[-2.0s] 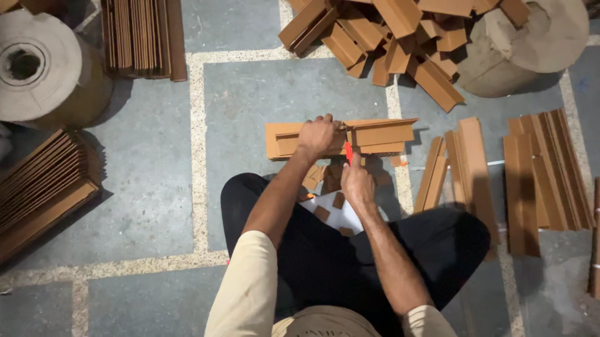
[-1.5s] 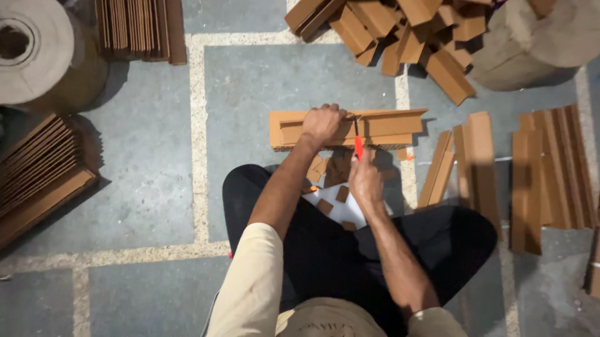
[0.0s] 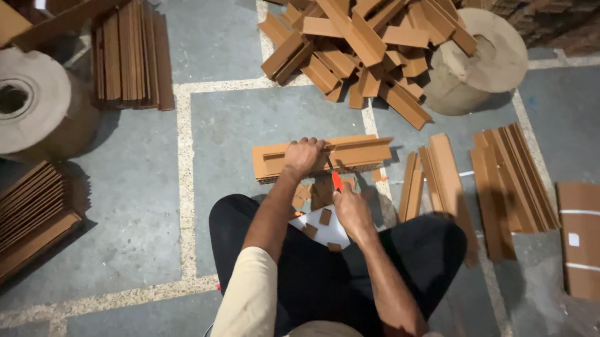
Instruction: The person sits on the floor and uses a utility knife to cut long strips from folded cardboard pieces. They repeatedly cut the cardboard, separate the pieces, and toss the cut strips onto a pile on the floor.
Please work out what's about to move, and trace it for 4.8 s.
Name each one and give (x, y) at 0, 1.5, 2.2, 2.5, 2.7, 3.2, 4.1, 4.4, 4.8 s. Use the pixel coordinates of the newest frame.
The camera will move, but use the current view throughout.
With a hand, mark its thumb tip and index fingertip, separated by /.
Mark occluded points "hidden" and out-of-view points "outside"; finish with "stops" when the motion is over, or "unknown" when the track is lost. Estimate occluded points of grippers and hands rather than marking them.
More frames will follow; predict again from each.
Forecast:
red utility knife: (337, 181) (341, 164) (345, 191) (346, 199) (369, 203) stops
notched cardboard template strip: (326, 154) (325, 149) (326, 155) (331, 157) (327, 160) (323, 167) (300, 195) stops
folded cardboard strip: (328, 144) (328, 139) (330, 146) (334, 148) (327, 151) (334, 124) (345, 178) (343, 172) (367, 176)
left hand: (315, 151)/(320, 144) (325, 148)/(332, 138) (324, 150)/(330, 145) (318, 162)/(321, 145) (313, 170)/(314, 152) (313, 164)/(318, 156) (336, 194)/(342, 194) (335, 186)/(341, 186) (344, 189)/(341, 185)
right hand: (336, 189)/(344, 182) (338, 171)/(347, 170) (352, 200)/(353, 191) (351, 196)/(349, 188) (337, 165)/(335, 153) (351, 128)/(345, 121) (349, 191)/(349, 195) (345, 181)/(346, 189) (372, 205)/(377, 205)

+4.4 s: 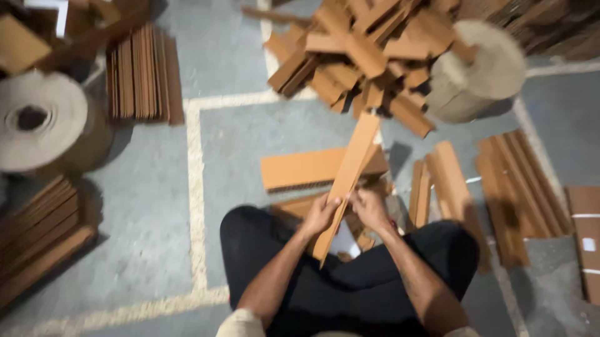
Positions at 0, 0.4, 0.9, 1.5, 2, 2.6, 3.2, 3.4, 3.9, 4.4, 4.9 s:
notched cardboard template strip: (298, 206) (298, 206) (298, 206) (338, 190) (326, 191) (343, 217) (322, 186) (312, 174) (317, 168) stops
folded cardboard strip: (346, 183) (370, 184) (380, 135) (390, 18) stops
folded cardboard strip: (457, 192) (457, 192) (457, 192) (457, 192) (457, 192) (353, 156) (315, 166) (316, 161) (321, 160) stops
left hand: (340, 197)/(345, 197) (348, 200)/(345, 196) (337, 191)/(338, 182) (316, 203)/(312, 189) (322, 212)/(317, 190) (338, 215)/(346, 208) (313, 178)/(315, 177) (292, 164)/(296, 151) (266, 163)/(249, 157) (263, 162)/(257, 162) (262, 162)/(256, 162)
right hand: (349, 192)/(350, 200) (377, 215)/(382, 216) (374, 193)/(378, 178) (461, 189)/(490, 177) (450, 222)/(464, 222) (400, 167)/(389, 152) (383, 165)/(387, 152) (387, 163)/(392, 151) (374, 164)/(386, 157) (374, 163)/(379, 163) (372, 166)/(381, 157)

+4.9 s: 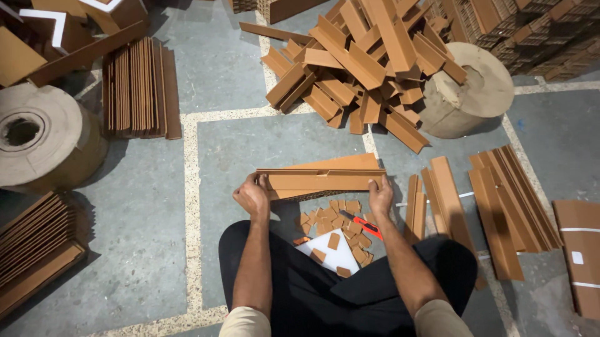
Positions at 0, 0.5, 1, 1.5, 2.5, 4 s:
red utility knife: (366, 225) (364, 226) (364, 242) (368, 197) (332, 179) (344, 180)
notched cardboard template strip: (321, 181) (320, 182) (324, 182) (325, 171) stops
folded cardboard strip: (321, 171) (321, 171) (324, 172) (324, 162) (331, 160) (330, 162)
left hand: (263, 175)/(257, 175) (250, 180)/(239, 169) (250, 179)/(238, 169) (269, 166)/(260, 153) (318, 167)/(319, 162) (328, 163)/(327, 158)
right hand: (371, 179)/(380, 170) (370, 210)/(378, 203) (358, 230)/(359, 225) (362, 193)/(361, 183) (330, 194)/(338, 187) (340, 192)/(348, 191)

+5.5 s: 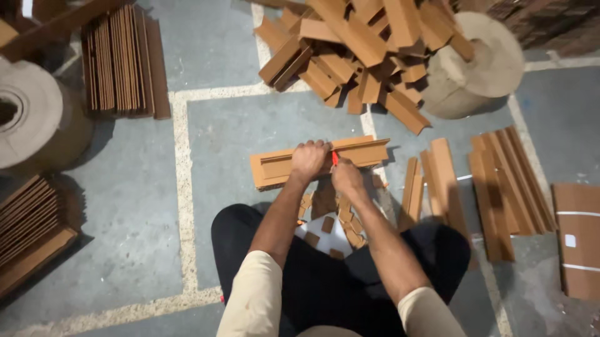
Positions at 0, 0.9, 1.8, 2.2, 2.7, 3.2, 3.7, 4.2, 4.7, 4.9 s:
red utility knife: (335, 159) (376, 224) stops
notched cardboard template strip: (324, 159) (327, 175) stops
folded cardboard strip: (330, 148) (326, 160) (362, 186) (349, 181) (360, 185) (342, 183) (366, 200) (329, 172) (370, 164) (362, 170)
left hand: (325, 153)/(328, 148) (310, 178)/(317, 164) (338, 199)/(338, 193) (339, 197)/(347, 200) (340, 199)/(340, 195) (339, 196)/(344, 195) (347, 217)/(349, 207) (332, 189)/(332, 177) (392, 328)/(386, 323) (395, 331)/(390, 326)
right hand: (334, 166)/(340, 163) (331, 162)/(328, 153) (351, 195)/(352, 198) (355, 197)/(354, 199) (349, 196)/(350, 202) (349, 191)/(347, 196) (355, 215)/(364, 224) (342, 223)/(347, 202) (391, 209)/(393, 196) (388, 210)/(390, 196)

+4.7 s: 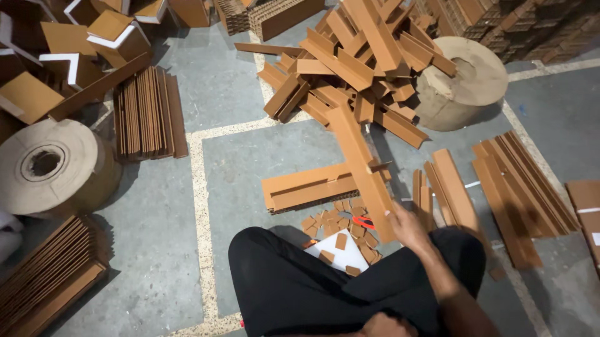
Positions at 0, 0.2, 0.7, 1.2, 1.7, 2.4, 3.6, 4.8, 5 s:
folded cardboard strip: (363, 171) (355, 178) (349, 182) (346, 189) (344, 190) (345, 184) hidden (369, 47) (369, 47)
folded cardboard strip: (456, 192) (456, 192) (456, 192) (456, 192) (456, 192) (456, 192) (456, 192) (455, 172) (407, 150)
left hand: (408, 336)/(401, 333) outside (428, 335)/(426, 332) outside (434, 326)/(436, 318) outside outside (295, 188)/(294, 179) (295, 191)/(298, 183)
right hand: (388, 212)/(389, 200) (385, 213)/(386, 199) (382, 215)/(383, 200) (380, 220)/(379, 205) (380, 220)/(378, 204) (379, 216)/(381, 201) (453, 136)/(459, 125) (464, 201)/(467, 185) (443, 175)/(439, 160)

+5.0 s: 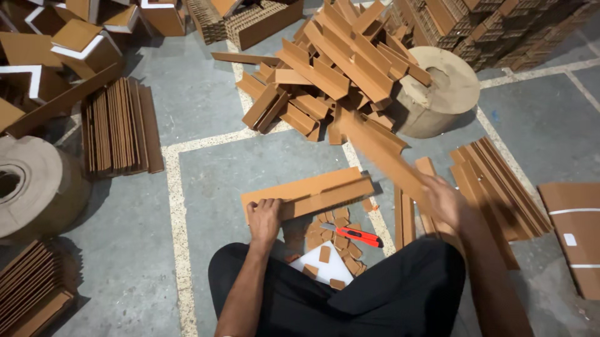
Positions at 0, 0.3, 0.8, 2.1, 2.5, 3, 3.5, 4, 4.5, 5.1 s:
red utility knife: (357, 235) (357, 235) (357, 235) (357, 235) (357, 235) (357, 235) (342, 232) (322, 203) (312, 198) (308, 194)
notched cardboard template strip: (314, 201) (313, 219) (300, 195) (300, 192) (301, 195) (299, 188) (308, 196) (306, 187) (305, 184) (304, 193)
folded cardboard strip: (389, 164) (292, 191) (296, 183) (299, 183) (300, 185) (297, 179) (308, 187) (305, 178) (302, 174) (303, 183)
left hand: (276, 209)/(280, 201) (282, 215)/(290, 206) (257, 199)/(250, 189) (241, 195)/(236, 196) (242, 197)/(236, 198) (229, 199)/(221, 191) (289, 197)/(287, 179) (295, 183)/(297, 181) (295, 186)/(298, 178) (296, 188)/(299, 183)
right hand: (424, 191)/(421, 175) (324, 188)/(319, 182) (341, 189)/(340, 175) (351, 183)/(356, 177) (353, 180)/(357, 179) (363, 189)/(364, 183) (341, 240)/(344, 230) (322, 215)/(327, 203) (309, 208)/(317, 204) (307, 198)/(313, 194)

